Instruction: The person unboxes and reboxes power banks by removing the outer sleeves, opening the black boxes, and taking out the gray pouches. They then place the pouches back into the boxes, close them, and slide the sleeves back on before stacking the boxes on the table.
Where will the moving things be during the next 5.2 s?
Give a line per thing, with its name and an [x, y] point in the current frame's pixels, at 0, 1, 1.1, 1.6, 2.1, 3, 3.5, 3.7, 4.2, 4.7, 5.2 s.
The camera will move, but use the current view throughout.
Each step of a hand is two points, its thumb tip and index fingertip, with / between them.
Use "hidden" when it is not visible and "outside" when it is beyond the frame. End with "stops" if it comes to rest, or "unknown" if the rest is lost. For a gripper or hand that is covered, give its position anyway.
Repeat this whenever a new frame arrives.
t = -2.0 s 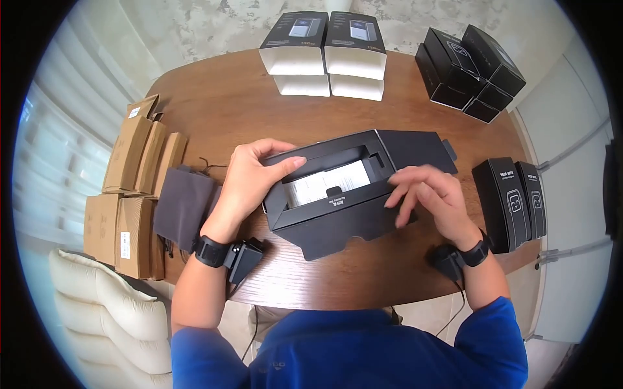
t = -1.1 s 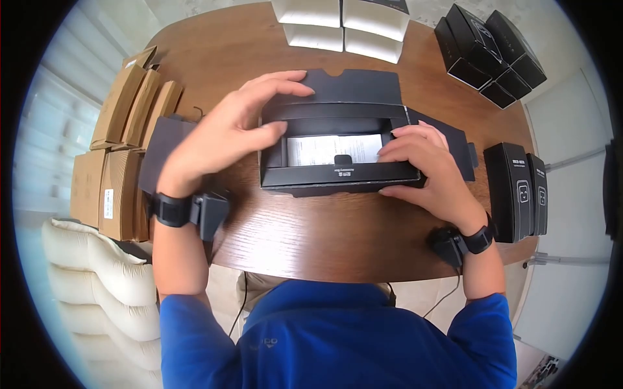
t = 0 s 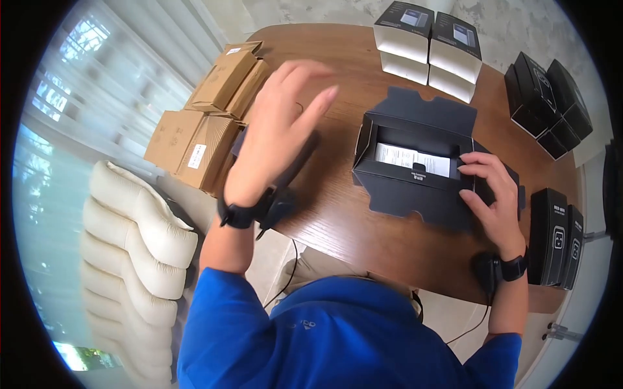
black box with robot face: [414, 160] [472, 208] [472, 208] [472, 208] [472, 208] [472, 208] [425, 167] [425, 170] [423, 164] [417, 161] [422, 163]
gray drawstring pouch: [297, 156] [451, 152] [469, 162] [495, 157] [481, 174] [439, 139] [429, 162] [429, 164] [417, 163] [417, 163] hidden
left hand: [333, 96]/[326, 77] [423, 125]/[432, 114] [453, 138]/[457, 120] [489, 185]/[492, 136] [492, 174]/[499, 163] [398, 116]/[409, 110] [389, 158]/[392, 160] [389, 162]/[399, 162] [413, 104]/[411, 101] [365, 135]/[390, 117] [372, 144]/[410, 140]
right hand: [464, 194]/[468, 170] [495, 181]/[487, 151] [494, 181]/[485, 150] [504, 175]/[490, 147] [481, 204]/[501, 179] [482, 175]/[485, 166] [454, 200]/[451, 178] [454, 202]/[450, 180] [489, 175]/[482, 163] [483, 214]/[473, 175] [468, 180]/[479, 145]

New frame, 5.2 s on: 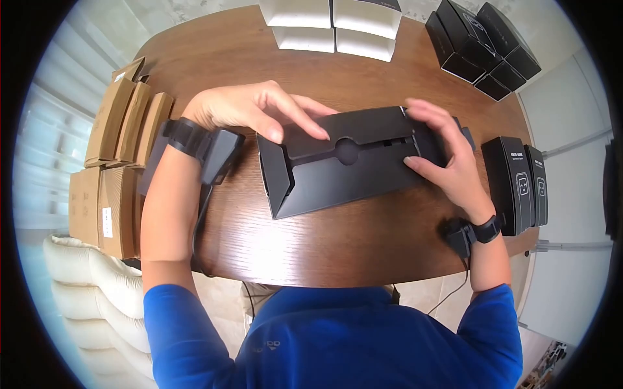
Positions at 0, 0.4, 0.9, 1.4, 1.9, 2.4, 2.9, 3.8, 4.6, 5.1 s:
black box with robot face: [346, 160] [360, 161] [328, 146] [317, 154] [321, 160] [323, 172] [299, 196] [288, 200] [297, 195] [361, 152]
left hand: [276, 153]/[324, 128] [360, 181]/[387, 123] [329, 152]/[348, 107] [329, 159]/[345, 120] [244, 51]/[281, 65] [303, 79]/[332, 117] [284, 70]/[325, 111] [298, 73]/[331, 118] [304, 78]/[331, 121] [335, 114]/[342, 122]
right hand: [410, 158]/[416, 114] [409, 155]/[406, 131] [456, 142]/[432, 177] [438, 151]/[442, 109] [398, 189]/[384, 148] [383, 209]/[375, 142] [320, 226]/[274, 168] [308, 237]/[276, 167] [311, 237]/[292, 179] [413, 100]/[405, 90]

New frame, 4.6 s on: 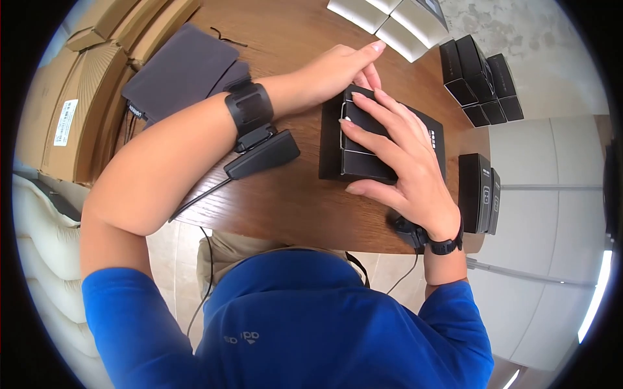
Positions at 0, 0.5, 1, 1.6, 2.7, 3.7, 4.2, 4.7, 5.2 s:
black box with robot face: [375, 139] [397, 124] [409, 147] [416, 72] [414, 145] [457, 82] [447, 97] [431, 108] [428, 115]
printed 130W power bank sleeve: [421, 18] [421, 18] [421, 18] [421, 18] [435, 15] [332, 107] [330, 21] [316, 10] [344, 34]
left hand: [384, 44]/[375, 89] [395, 85]/[379, 94] [400, 149]/[370, 123] [403, 59]/[389, 43] [427, 16]/[445, 15] [360, 30]/[342, 33] outside outside outside
right hand: [351, 190]/[349, 125] [439, 101]/[433, 92] [442, 101]/[429, 87] [471, 113]/[442, 84] [470, 116]/[423, 111] [488, 115]/[463, 94] [482, 129]/[460, 112] [476, 123]/[455, 112] [471, 123]/[448, 111]

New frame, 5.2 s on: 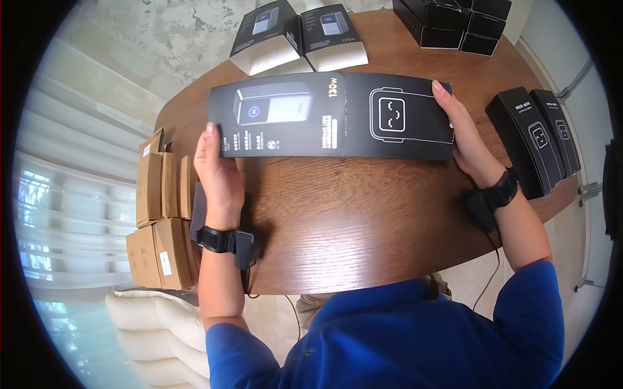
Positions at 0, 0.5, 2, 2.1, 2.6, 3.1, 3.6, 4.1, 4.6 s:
black box with robot face: [391, 117] hidden hidden hidden hidden [426, 157] hidden hidden hidden
printed 130W power bank sleeve: [277, 117] [345, 134] [331, 155] [325, 152] [330, 136] [363, 182] [354, 121] [366, 121] [360, 106]
left hand: [206, 128]/[224, 120] [271, 139]/[268, 104] [258, 132]/[264, 114] [248, 132]/[258, 109] [223, 138]/[270, 109] [343, 249]/[298, 147] [348, 189]/[322, 133] [338, 185]/[332, 136] [344, 189]/[335, 141]
right hand: [437, 83]/[415, 89] [420, 115]/[407, 96] [397, 183]/[375, 123] [395, 180]/[375, 123] [396, 169]/[382, 119] [396, 199]/[389, 150] [389, 184]/[383, 132] [395, 156]/[387, 121] [395, 148]/[390, 112]

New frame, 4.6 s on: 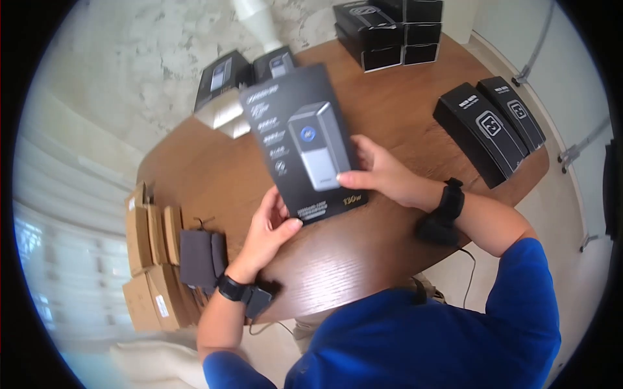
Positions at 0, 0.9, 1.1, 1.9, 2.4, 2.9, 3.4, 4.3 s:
black box with robot face: hidden [375, 29] [374, 11] stops
printed 130W power bank sleeve: [305, 144] outside outside [361, 1] stops
black box with robot face: [479, 131] [479, 131] [479, 131] [479, 131] [479, 131] [479, 131] [477, 133] [369, 170]
left hand: [300, 219]/[290, 178] outside/[335, 30] outside/[341, 19] outside/[343, 8] [332, 147]/[336, 152] [329, 198]/[334, 201] [323, 200]/[330, 202] [292, 183]/[290, 158]
right hand: [337, 176]/[335, 143] [362, 155]/[351, 163] [358, 179]/[352, 171] [363, 189]/[359, 180] [362, 186]/[360, 182] [361, 163]/[355, 164] [479, 117]/[484, 104] [357, 217]/[338, 152]

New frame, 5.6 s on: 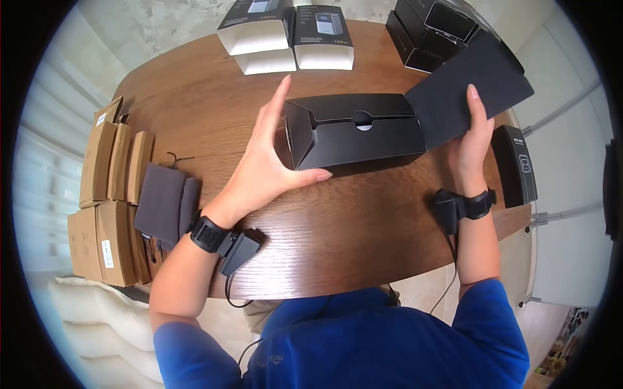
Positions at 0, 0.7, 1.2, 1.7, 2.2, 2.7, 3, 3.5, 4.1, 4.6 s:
black box with robot face: [355, 131] [357, 137] [352, 139] [355, 166] [339, 169] [336, 168] [336, 169] [341, 161] stops
left hand: [327, 177]/[285, 79] [320, 154]/[293, 100] [273, 119]/[282, 109] [303, 130]/[304, 132] [279, 117]/[283, 133] [276, 118]/[280, 135] [275, 117]/[282, 129] [286, 121]/[285, 137] [183, 132]/[177, 120] [171, 213]/[147, 191]
right hand: [473, 88]/[466, 76] [425, 106]/[423, 98] [397, 124]/[394, 104] [406, 110]/[406, 96] [409, 176]/[407, 172] [368, 198]/[367, 178] [369, 197]/[368, 179] [366, 200]/[364, 179] [370, 183]/[373, 170] [368, 180]/[369, 172]

